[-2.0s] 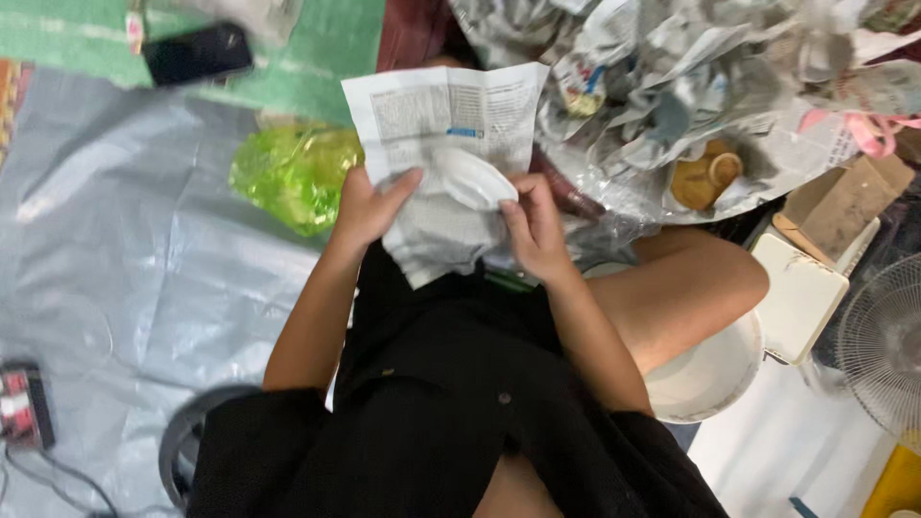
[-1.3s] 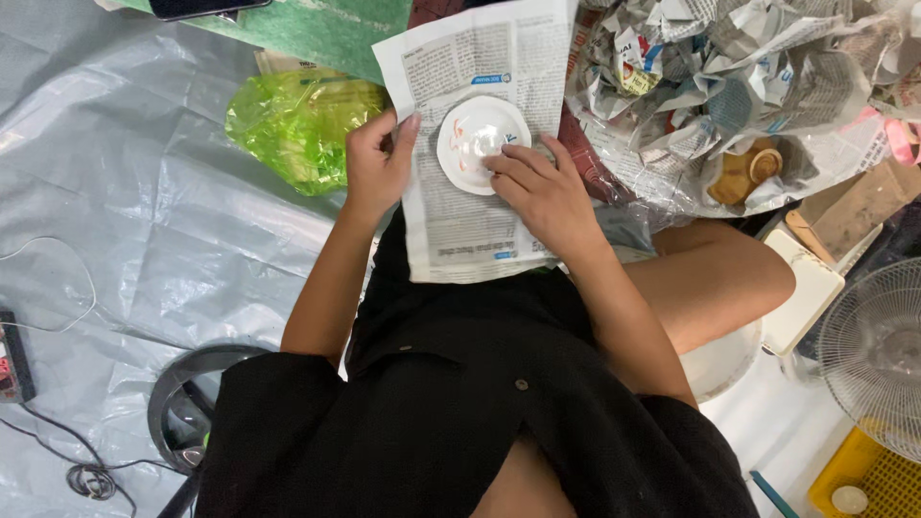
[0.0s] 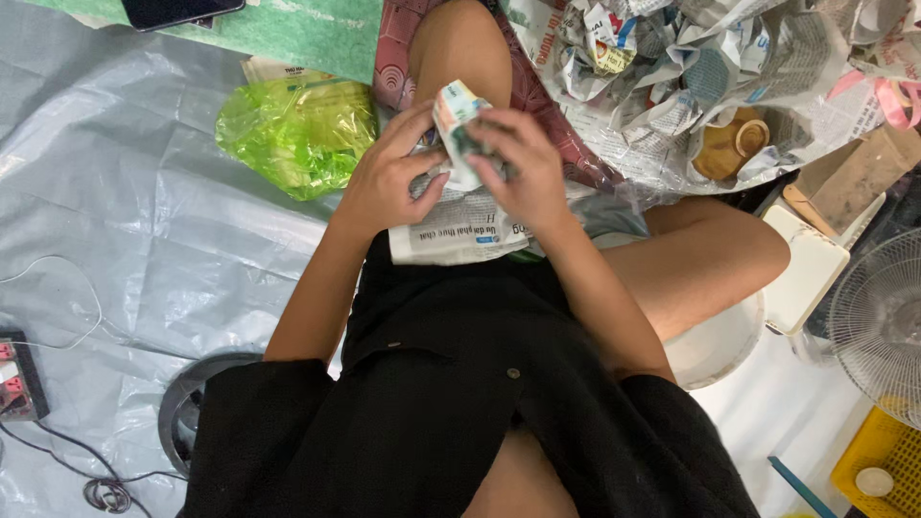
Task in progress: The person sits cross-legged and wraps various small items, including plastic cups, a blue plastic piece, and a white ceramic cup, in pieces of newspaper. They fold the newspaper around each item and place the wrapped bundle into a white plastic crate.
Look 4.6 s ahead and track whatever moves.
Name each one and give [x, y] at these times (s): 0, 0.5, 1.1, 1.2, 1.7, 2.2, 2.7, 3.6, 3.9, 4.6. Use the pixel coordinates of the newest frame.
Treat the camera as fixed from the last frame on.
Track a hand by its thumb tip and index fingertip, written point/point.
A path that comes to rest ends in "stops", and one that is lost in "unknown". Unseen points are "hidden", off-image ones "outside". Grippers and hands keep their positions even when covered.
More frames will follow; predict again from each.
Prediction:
newspaper sheet with colorful print: [460, 180] [467, 174] [463, 163] [461, 171] [463, 165] [496, 189] [536, 169] [608, 184] [655, 97] outside
left hand: [440, 177]/[443, 159] [460, 134]/[462, 95] [460, 154]/[462, 138] [456, 167]/[466, 141] [443, 193]/[431, 149] [466, 175]/[479, 158] [505, 173]/[517, 156] [608, 170]/[612, 163] [645, 86]/[635, 89] [642, 64]/[662, 14]
right hand: [471, 158]/[474, 124] [512, 173]/[488, 146] [484, 154]/[501, 132] [479, 157]/[505, 116] [489, 157]/[503, 136] [496, 202]/[508, 162] [533, 188]/[565, 161] [611, 184]/[637, 169] [637, 164]/[689, 121] outside

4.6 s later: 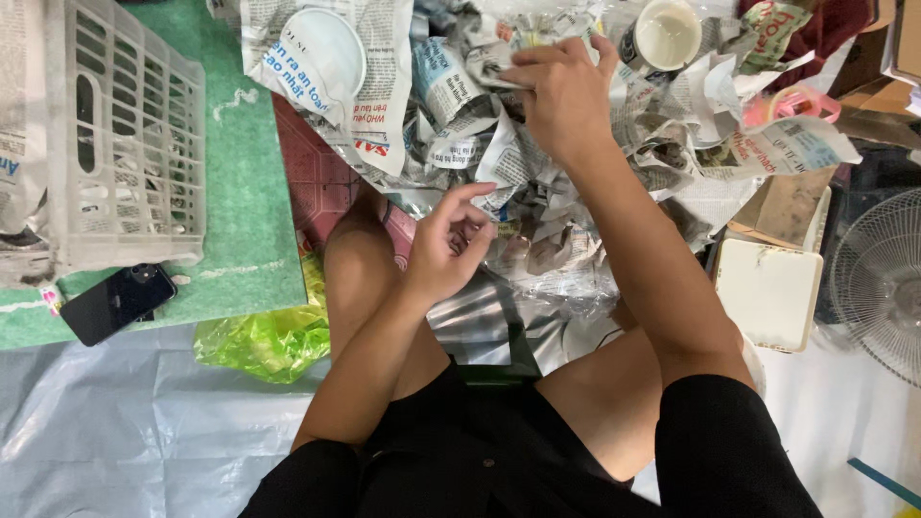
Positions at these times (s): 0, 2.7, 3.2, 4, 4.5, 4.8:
newspaper sheet with blue headline: hidden hidden hidden [460, 324] [523, 317] [513, 290]
right hand: [535, 93]/[508, 78] [325, 350]/[320, 347] [320, 347]/[312, 346] [470, 328]/[485, 278] [557, 310]/[539, 288] [527, 324]/[528, 285]

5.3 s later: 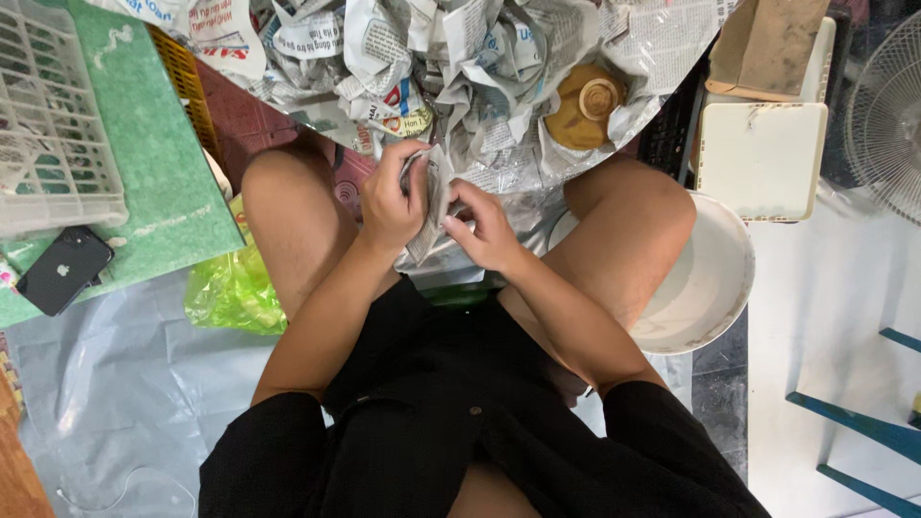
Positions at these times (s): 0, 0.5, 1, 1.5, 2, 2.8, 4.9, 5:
newspaper sheet with blue headline: [427, 204] [436, 195] [450, 211] [384, 245] [379, 254] [259, 219] [310, 248] [297, 250]
left hand: [421, 156]/[420, 145] [419, 155]/[419, 143] [455, 218]/[430, 193] [288, 217]/[297, 221] [342, 258]/[334, 258] [165, 272]/[177, 276] [343, 249]/[328, 211] [342, 254]/[329, 225]
right hand: [443, 219]/[446, 204] [455, 199]/[447, 184] [463, 215]/[457, 218] [466, 225]/[476, 233] [383, 260]/[387, 248] [356, 299]/[365, 290] unknown

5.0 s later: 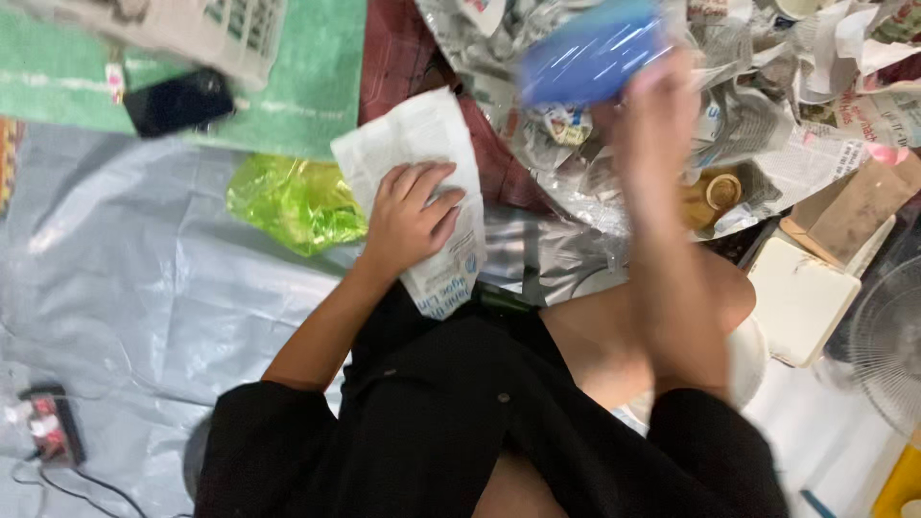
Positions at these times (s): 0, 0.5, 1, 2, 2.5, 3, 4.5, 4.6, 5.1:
newspaper sheet with blue headline: [420, 199] [419, 206] [425, 207] [415, 208] [418, 208] [430, 218] [432, 224] [432, 219] [426, 226]
blue cup: [593, 55] [433, 150] [434, 138] [415, 143] [414, 149] [428, 157] [429, 192] [429, 187] [427, 176]
left hand: [455, 221]/[462, 191] [406, 218]/[383, 205] [407, 240]/[403, 211] [408, 171]/[404, 102] [405, 187]/[404, 118] [402, 191]/[417, 123] [422, 208]/[429, 153] [420, 206]/[436, 144] [413, 211]/[441, 124]
right hand: [652, 73]/[646, 77] [469, 159]/[472, 161] [472, 154]/[475, 155] [435, 168]/[448, 168] [474, 106]/[469, 86] [475, 118]/[471, 114] [449, 190]/[452, 141] [449, 186]/[473, 136] [449, 197]/[449, 184]

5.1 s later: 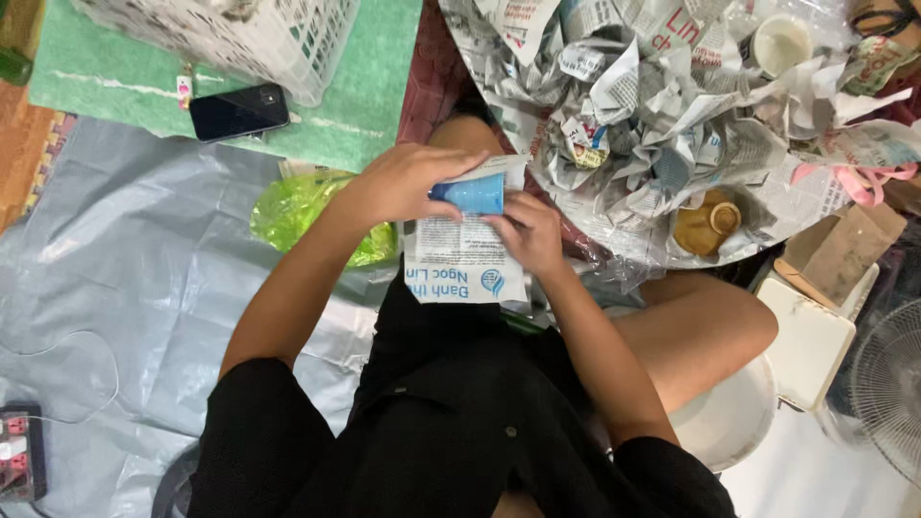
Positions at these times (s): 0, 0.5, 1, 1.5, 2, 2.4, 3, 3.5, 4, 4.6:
newspaper sheet with blue headline: [463, 239] [469, 229] [464, 220] [466, 221] [465, 199] [470, 209] [464, 243] [451, 250] [442, 256] [481, 260]
left hand: [454, 224]/[490, 148] [455, 213]/[482, 153] [458, 215]/[481, 173] [455, 221]/[455, 161] [451, 206]/[455, 161] [464, 241]/[462, 211] [434, 262]/[440, 221] [444, 258]/[422, 237] [446, 258]/[420, 239] [456, 267]/[468, 234]
right hand: [484, 217]/[486, 205] [488, 232]/[519, 189] [485, 210]/[478, 166] [476, 223]/[468, 170] [475, 213]/[470, 172] [484, 228]/[477, 181] [475, 255]/[468, 256] [459, 259]/[478, 224] [453, 268]/[454, 258] [494, 283]/[511, 261]

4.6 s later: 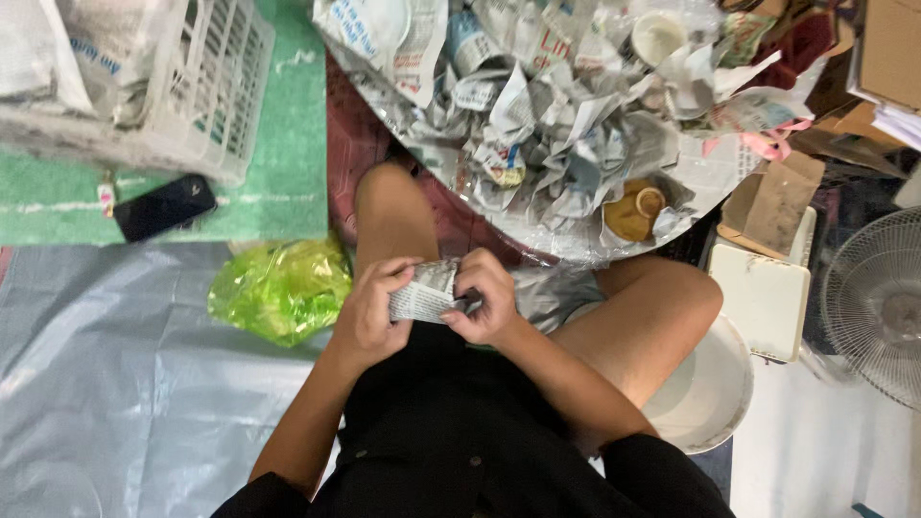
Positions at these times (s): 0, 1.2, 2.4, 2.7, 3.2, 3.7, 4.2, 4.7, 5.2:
newspaper sheet with blue headline: [429, 291] [538, 166] outside outside hidden hidden hidden hidden hidden
left hand: [407, 303]/[407, 271] [498, 130]/[524, 129] [546, 135]/[543, 94] [548, 140]/[547, 99] [547, 154]/[545, 110] [423, 142]/[430, 134] [166, 100]/[159, 80] [143, 52]/[139, 50] [318, 84]/[307, 72]
right hand: [446, 310]/[459, 284] [521, 222]/[562, 177] unknown

